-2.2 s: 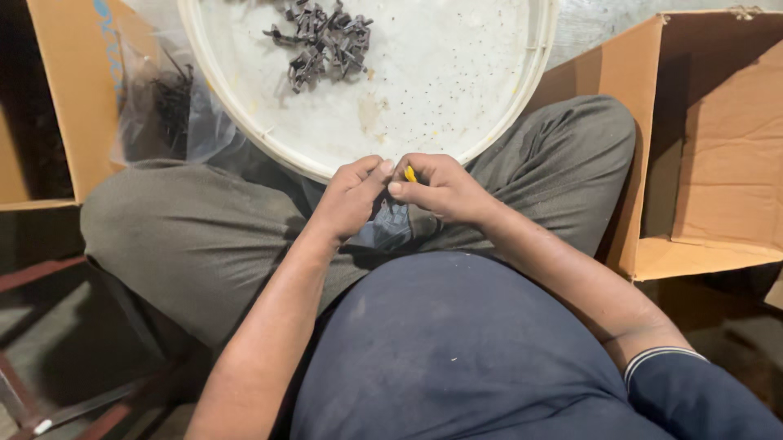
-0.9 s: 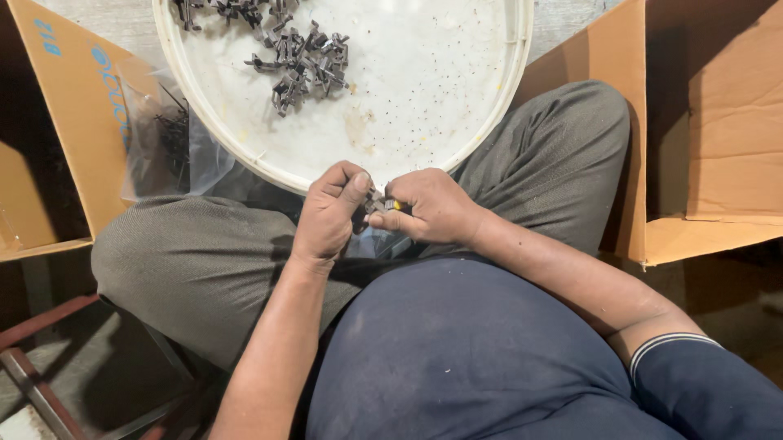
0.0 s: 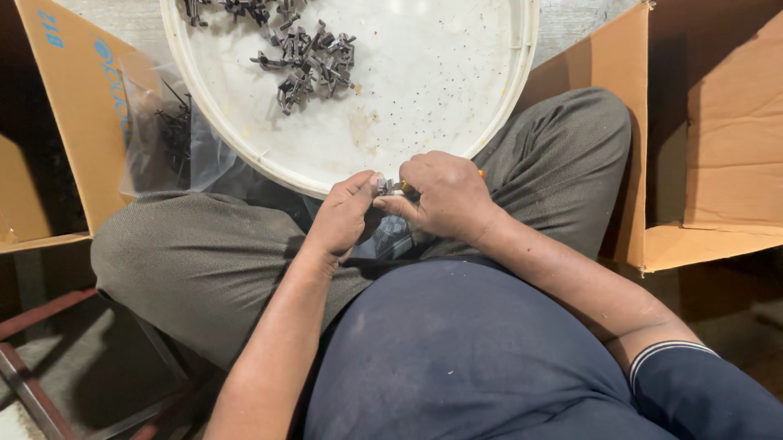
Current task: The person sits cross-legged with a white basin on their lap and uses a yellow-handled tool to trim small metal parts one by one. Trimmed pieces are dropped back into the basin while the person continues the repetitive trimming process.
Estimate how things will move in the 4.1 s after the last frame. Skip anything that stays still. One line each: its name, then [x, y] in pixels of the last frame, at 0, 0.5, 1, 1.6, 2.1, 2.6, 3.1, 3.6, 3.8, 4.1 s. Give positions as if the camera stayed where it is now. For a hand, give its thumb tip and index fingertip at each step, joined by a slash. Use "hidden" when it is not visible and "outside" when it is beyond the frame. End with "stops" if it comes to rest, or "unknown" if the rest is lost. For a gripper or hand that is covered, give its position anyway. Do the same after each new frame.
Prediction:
yellow-handled trimming knife: [418, 187] [416, 188] [413, 188] [414, 179] [379, 187] [343, 89] [384, 185] [413, 169] stops
small dark gray clip: [385, 188] [387, 188] [388, 187] [383, 187] [341, 191] [328, 203] hidden hidden hidden hidden
small dark gray clip: hidden hidden hidden hidden hidden [326, 91] [366, 174] [376, 184] [374, 185] [370, 177]
left hand: [376, 180]/[393, 192] [377, 180]/[390, 196] [378, 180]/[389, 196] [374, 178]/[387, 192] [305, 160]/[331, 164] [325, 170]/[327, 165] [346, 156]/[359, 168] [363, 178]/[368, 180] [367, 183]/[369, 175] [363, 176]/[365, 174]
right hand: [378, 202]/[417, 190] [379, 204]/[416, 192] [379, 204]/[415, 191] [386, 204]/[399, 183] [368, 207]/[367, 189] [333, 103]/[344, 86] [379, 178]/[374, 173] [396, 182]/[388, 168] [390, 186]/[386, 176] [389, 189]/[391, 169]

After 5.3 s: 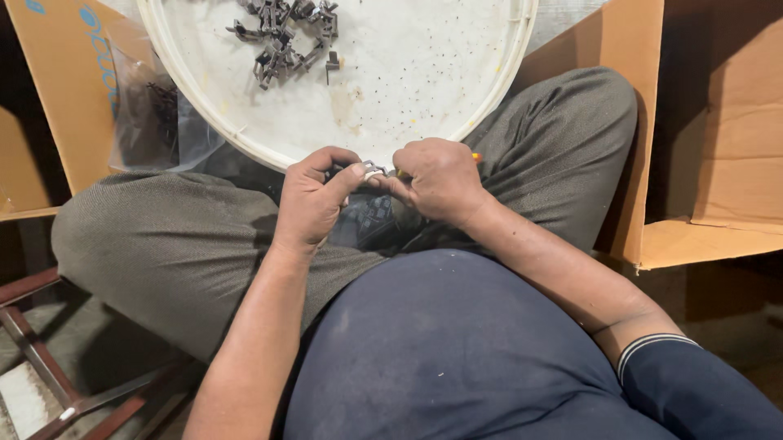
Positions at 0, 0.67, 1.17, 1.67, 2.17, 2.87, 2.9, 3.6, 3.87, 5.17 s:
yellow-handled trimming knife: [416, 169] [416, 163] [415, 165] [413, 164] [414, 166] [415, 170] [415, 170] [402, 166] [407, 151] [398, 162]
small dark gray clip: [369, 170] [373, 169] [370, 172] [368, 172] [367, 173] [368, 174] [368, 173] [367, 173] [376, 171] [367, 186]
right hand: [374, 181]/[410, 175] [374, 173]/[409, 165] [375, 176]/[409, 169] [372, 174]/[408, 170] [372, 176]/[409, 173] [371, 181]/[409, 178] [371, 180]/[410, 177] [379, 175]/[401, 171] [382, 160]/[385, 161] [372, 171]/[368, 166]

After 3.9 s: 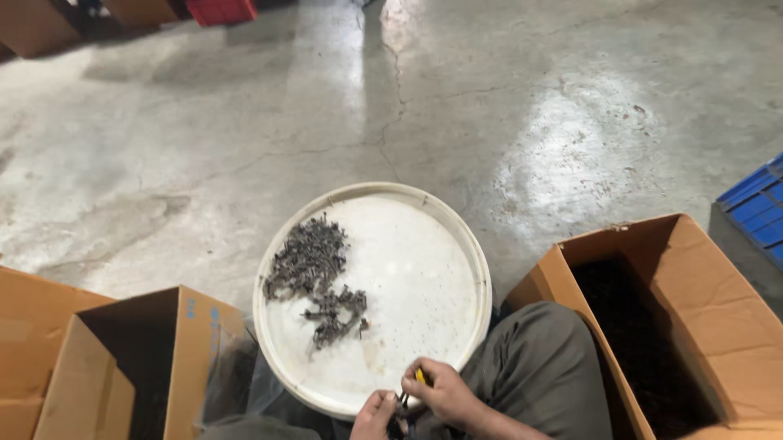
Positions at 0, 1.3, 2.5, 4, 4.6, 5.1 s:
yellow-handled trimming knife: [421, 376] [415, 385] [413, 399] [417, 373] [412, 365] [441, 363]
small dark gray clip: [403, 400] [395, 408] [388, 419] [390, 392] [397, 388] [409, 381]
left hand: [391, 393]/[398, 400] [379, 392]/[391, 397] [383, 421]/[382, 423] [382, 409]/[377, 402] [394, 366]/[397, 366] [394, 359]/[399, 371]
right hand: [404, 386]/[407, 387] [397, 394]/[394, 392] [396, 427]/[409, 401] [402, 395]/[400, 389] [402, 374]/[403, 375] [431, 345]/[425, 343]

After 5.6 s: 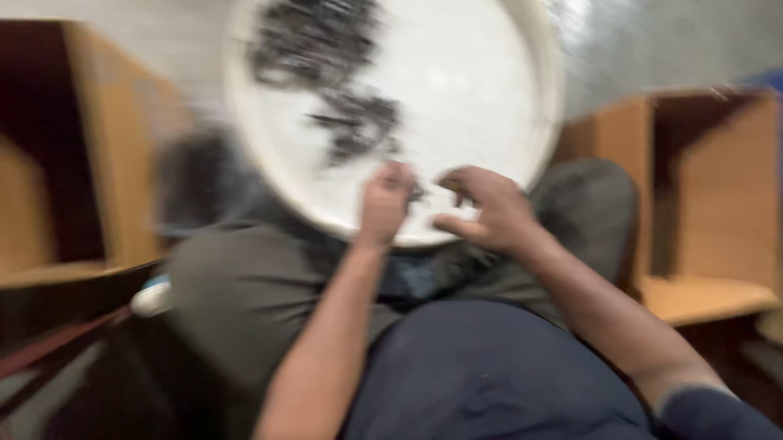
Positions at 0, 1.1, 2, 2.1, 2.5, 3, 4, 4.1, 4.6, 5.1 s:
yellow-handled trimming knife: [458, 192] [453, 204] [465, 196] [463, 198] [470, 192] [458, 199] [476, 191] [477, 185] [473, 193] [473, 198]
small dark gray clip: [415, 192] [431, 204] [436, 212] [434, 213] [438, 195] [440, 201] [448, 194] [450, 181] [450, 190] [449, 188]
left hand: [409, 175]/[412, 191] [428, 175]/[429, 193] [441, 183]/[441, 195] [442, 183]/[443, 195] [427, 171]/[434, 177] [433, 179]/[437, 186] [438, 181]/[444, 188] [436, 180]/[444, 192] [435, 185]/[442, 198] [435, 185]/[442, 199]
right hand: [445, 229]/[453, 191] [427, 227]/[461, 208] [446, 213]/[448, 211] [447, 208]/[448, 208] [446, 225]/[454, 189] [434, 241]/[466, 208] [444, 205]/[459, 191] [445, 194]/[465, 184] [442, 203]/[479, 205] [443, 204]/[475, 206]

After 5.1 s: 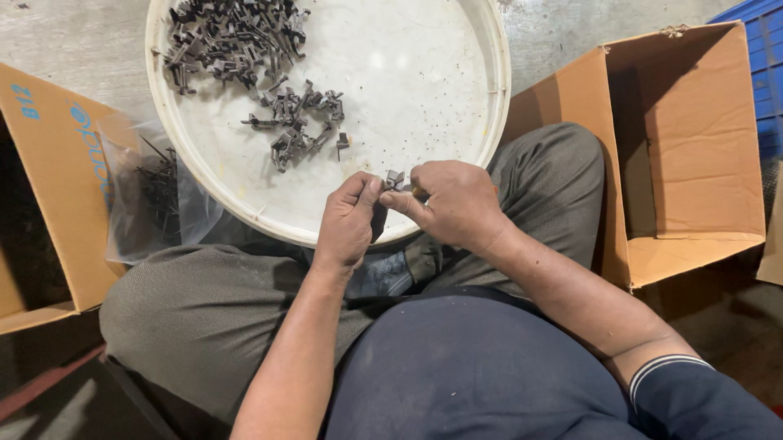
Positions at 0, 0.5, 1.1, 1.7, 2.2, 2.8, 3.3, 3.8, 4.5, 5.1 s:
yellow-handled trimming knife: [417, 189] [427, 181] hidden hidden hidden [369, 113] [404, 129] [399, 168] [408, 189] [403, 209]
small dark gray clip: [393, 181] [389, 192] [309, 180] hidden hidden hidden hidden hidden hidden hidden
small dark gray clip: hidden hidden hidden hidden hidden [348, 122] [390, 135] [368, 172] [359, 203] [367, 218]
left hand: [378, 180]/[387, 194] [378, 173]/[386, 183] [329, 168]/[303, 162] [360, 164]/[341, 146] [327, 172]/[311, 161] [361, 168]/[356, 166] [352, 163]/[363, 165] [358, 189]/[357, 188] [363, 214]/[356, 197] [362, 229]/[361, 215]
right hand: [385, 200]/[423, 196] [400, 196]/[403, 169] [357, 150]/[349, 130] [178, 85]/[139, 43] [328, 83]/[326, 72] [359, 134]/[379, 119] [390, 144]/[396, 134] [378, 200]/[374, 181] [386, 204]/[380, 193] [380, 232]/[397, 211]

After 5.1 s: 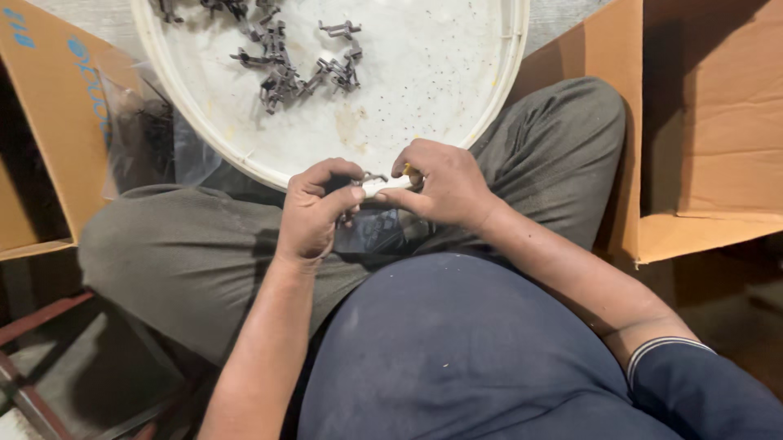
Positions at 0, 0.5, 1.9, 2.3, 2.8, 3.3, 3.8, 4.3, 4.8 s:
yellow-handled trimming knife: [409, 171] [407, 186] [417, 173] [417, 176] [417, 176] [420, 176] [410, 156] [411, 162] [416, 140]
small dark gray clip: [368, 178] [374, 193] [379, 182] [377, 183] [376, 186] [375, 186] [385, 172] [378, 178] [387, 157]
left hand: [362, 190]/[362, 175] [372, 207]/[373, 196] [375, 188]/[376, 183] [373, 187]/[375, 183] [369, 187]/[371, 182] [364, 182]/[368, 180] [374, 175]/[381, 183] [365, 161]/[377, 172] [375, 142]/[384, 148]
right hand: [382, 194]/[402, 173] [380, 206]/[417, 190] [386, 186]/[419, 177] [387, 187]/[420, 180] [383, 187]/[420, 178] [384, 187]/[421, 182] [389, 159]/[387, 164] [392, 170]/[391, 174] [391, 143]/[392, 146]

